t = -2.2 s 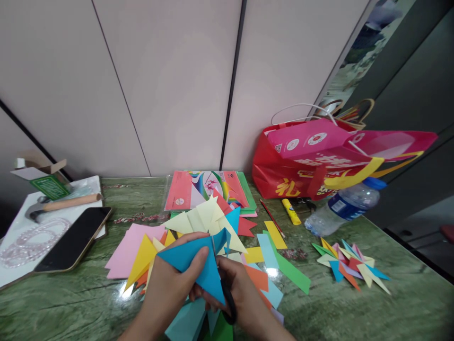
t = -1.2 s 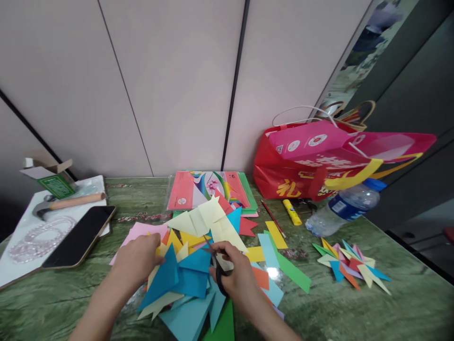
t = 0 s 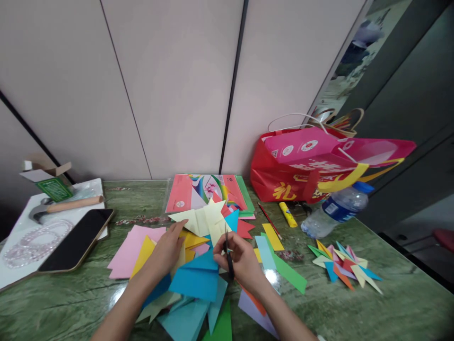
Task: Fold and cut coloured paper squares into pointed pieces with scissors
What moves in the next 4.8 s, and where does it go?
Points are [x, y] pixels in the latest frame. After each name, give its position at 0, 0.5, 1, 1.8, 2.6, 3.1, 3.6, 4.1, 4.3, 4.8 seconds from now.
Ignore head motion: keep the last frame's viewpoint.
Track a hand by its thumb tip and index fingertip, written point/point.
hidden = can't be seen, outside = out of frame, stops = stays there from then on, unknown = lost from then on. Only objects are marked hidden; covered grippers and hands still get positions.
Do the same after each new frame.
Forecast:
black-handled scissors: [228, 256] [223, 246] [255, 236] [238, 243] [248, 261] [245, 251] [251, 254] [225, 247] [218, 246] [221, 248]
blue folded paper sheet: [196, 278] [196, 278] [196, 278] hidden [204, 287] [209, 280] [205, 272] [191, 248] [186, 241] [200, 219]
left hand: [181, 236]/[188, 219] [192, 253]/[200, 227] [191, 256]/[196, 258] unknown
right hand: [213, 256]/[218, 248] [224, 251]/[221, 237] [253, 236]/[251, 231] [236, 244]/[233, 239] [241, 274]/[242, 261] [233, 251]/[238, 247] [238, 257]/[244, 250] [205, 242]/[216, 229] [199, 240]/[210, 230] [204, 247]/[211, 239]

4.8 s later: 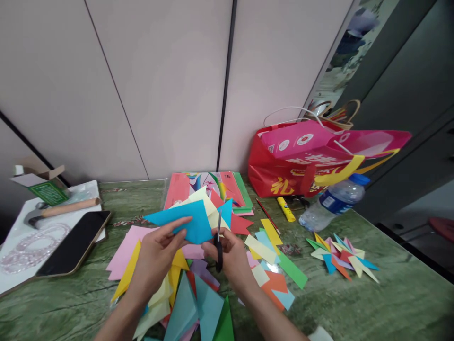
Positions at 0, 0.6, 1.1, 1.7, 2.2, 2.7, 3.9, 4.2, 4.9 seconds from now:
black-handled scissors: [219, 246] [205, 270] [207, 267] stops
left hand: [192, 232]/[192, 218] [187, 230]/[180, 212] [191, 233]/[185, 216] [194, 235]/[186, 217] [193, 235]/[185, 216] [194, 237]/[187, 219] stops
right hand: [200, 246]/[209, 237] [187, 296]/[190, 265] [189, 284]/[191, 267] [188, 290]/[191, 270] [187, 286]/[193, 274] [188, 280]/[193, 274] [188, 288]/[197, 265] [187, 287]/[197, 269] [189, 277]/[199, 273]

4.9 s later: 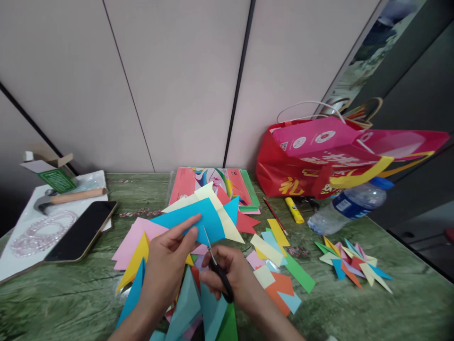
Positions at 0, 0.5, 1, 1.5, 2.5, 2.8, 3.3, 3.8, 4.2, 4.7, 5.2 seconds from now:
blue folded paper sheet: [194, 220] [200, 222] [201, 224] [200, 223] [203, 225] [204, 227] [204, 227] [204, 227] [203, 227] [202, 231] [200, 232]
left hand: [199, 229]/[196, 215] [201, 232]/[196, 215] [205, 237]/[200, 219] [205, 236]/[199, 218] [208, 239]/[203, 220] [213, 241]/[208, 221] [212, 242]/[207, 221] [213, 242]/[207, 220] [210, 241]/[205, 221] [201, 233]/[198, 215] [202, 233]/[201, 217]
right hand: [196, 274]/[205, 270] [195, 286]/[205, 260] [197, 283]/[204, 260] [199, 276]/[202, 257] [200, 272]/[205, 256] [201, 267]/[209, 256] [201, 267]/[209, 258] [201, 268]/[209, 257] [201, 266]/[209, 254] [200, 270]/[209, 266] [198, 281]/[202, 263]

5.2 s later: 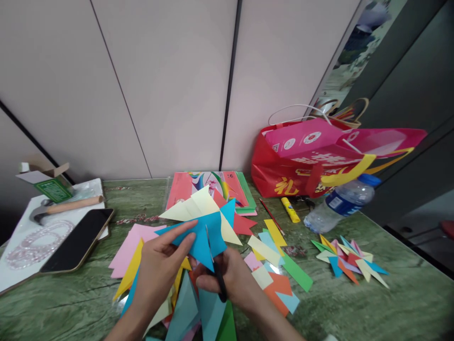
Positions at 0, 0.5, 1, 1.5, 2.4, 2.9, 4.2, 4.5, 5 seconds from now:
black-handled scissors: [216, 268] [219, 268] [220, 265] [232, 252] [247, 236] [234, 241] [220, 255] [235, 247] [217, 258]
blue folded paper sheet: [196, 236] [199, 241] [200, 242] [201, 241] [185, 271] stops
blue paper strip: hidden [221, 240] [223, 241] [223, 240] [276, 240] stops
pale yellow folded paper: [229, 231] [229, 231] [229, 231] [229, 231] [229, 231] [219, 231] [198, 209] [210, 222] [190, 209]
left hand: [197, 237]/[196, 221] [202, 240]/[202, 227] [205, 241]/[207, 228] [204, 240]/[204, 228] [192, 244]/[196, 234] [197, 256]/[201, 236] [193, 227]/[197, 223] [202, 232]/[206, 240] [180, 219]/[182, 234]
right hand: [194, 284]/[198, 266] [195, 274]/[200, 269] [204, 252]/[204, 271] unknown

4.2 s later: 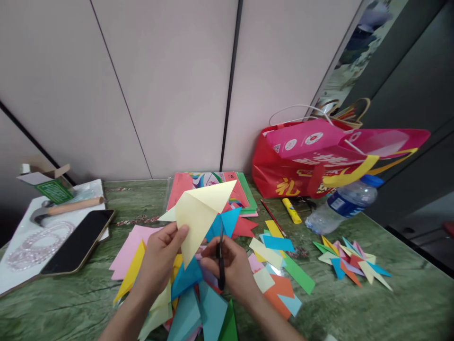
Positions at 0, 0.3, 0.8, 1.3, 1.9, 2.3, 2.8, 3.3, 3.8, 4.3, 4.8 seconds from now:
black-handled scissors: [221, 258] [236, 249] [219, 260] [212, 274] [214, 273] stops
pale yellow folded paper: [199, 212] [211, 226] [190, 212] [195, 214] [205, 224] [205, 224] [205, 224] [205, 224] [205, 223] [205, 223] [210, 230]
left hand: [194, 229]/[197, 225] [203, 234]/[207, 242] [180, 221]/[182, 236] [183, 227]/[178, 251] [196, 238]/[188, 259] [196, 242]/[187, 260] [195, 241]/[187, 261] [196, 239]/[188, 261] [195, 238]/[186, 262] [195, 237]/[185, 263] [199, 248]/[194, 266]
right hand: [200, 260]/[210, 252] [216, 243]/[227, 241] [199, 272]/[206, 253] [196, 300]/[195, 272] [199, 298]/[197, 273] [198, 298]/[199, 276] [200, 303]/[199, 283] [197, 304]/[200, 284] [197, 295]/[202, 284] [197, 293]/[204, 286] [196, 301]/[199, 271]

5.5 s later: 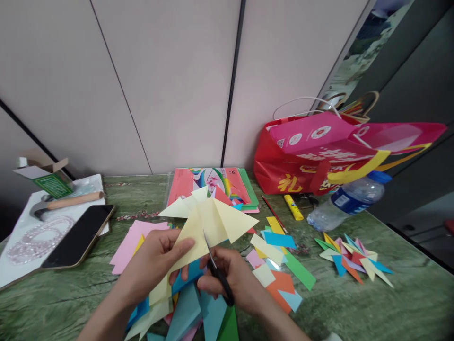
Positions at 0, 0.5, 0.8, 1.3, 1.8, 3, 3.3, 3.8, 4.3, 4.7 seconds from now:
pale yellow folded paper: [210, 226] [207, 226] [197, 232] [203, 239] [202, 240] [198, 242] [199, 243] [196, 244] [201, 247] [200, 248]
left hand: [200, 242]/[191, 267] [200, 245]/[197, 256] [187, 225]/[190, 228] [200, 239]/[196, 246] [198, 235]/[194, 251] [197, 236]/[195, 237] [196, 233]/[192, 225] [192, 234]/[196, 224] [193, 235]/[196, 222] [194, 238]/[198, 224]
right hand: [195, 285]/[203, 270] [196, 278]/[205, 272] [195, 280]/[204, 271] [197, 308]/[197, 277] [197, 307]/[198, 276] [193, 292]/[206, 275] [193, 296]/[203, 273] [194, 315]/[191, 265] [197, 298]/[188, 260] [191, 294]/[188, 261]

